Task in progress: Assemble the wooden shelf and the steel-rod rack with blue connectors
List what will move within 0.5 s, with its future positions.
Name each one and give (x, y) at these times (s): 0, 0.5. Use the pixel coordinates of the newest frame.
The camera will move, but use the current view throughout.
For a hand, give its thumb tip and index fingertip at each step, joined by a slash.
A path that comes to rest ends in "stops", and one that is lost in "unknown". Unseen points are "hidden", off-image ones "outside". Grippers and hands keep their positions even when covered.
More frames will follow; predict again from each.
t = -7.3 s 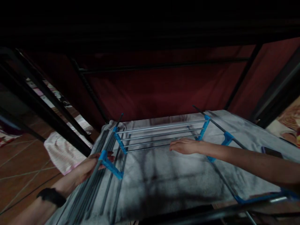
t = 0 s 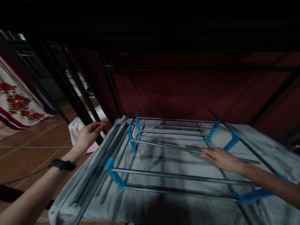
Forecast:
steel rod: (190, 151) (185, 155)
right hand: (203, 155)/(202, 156) (188, 157)/(190, 160)

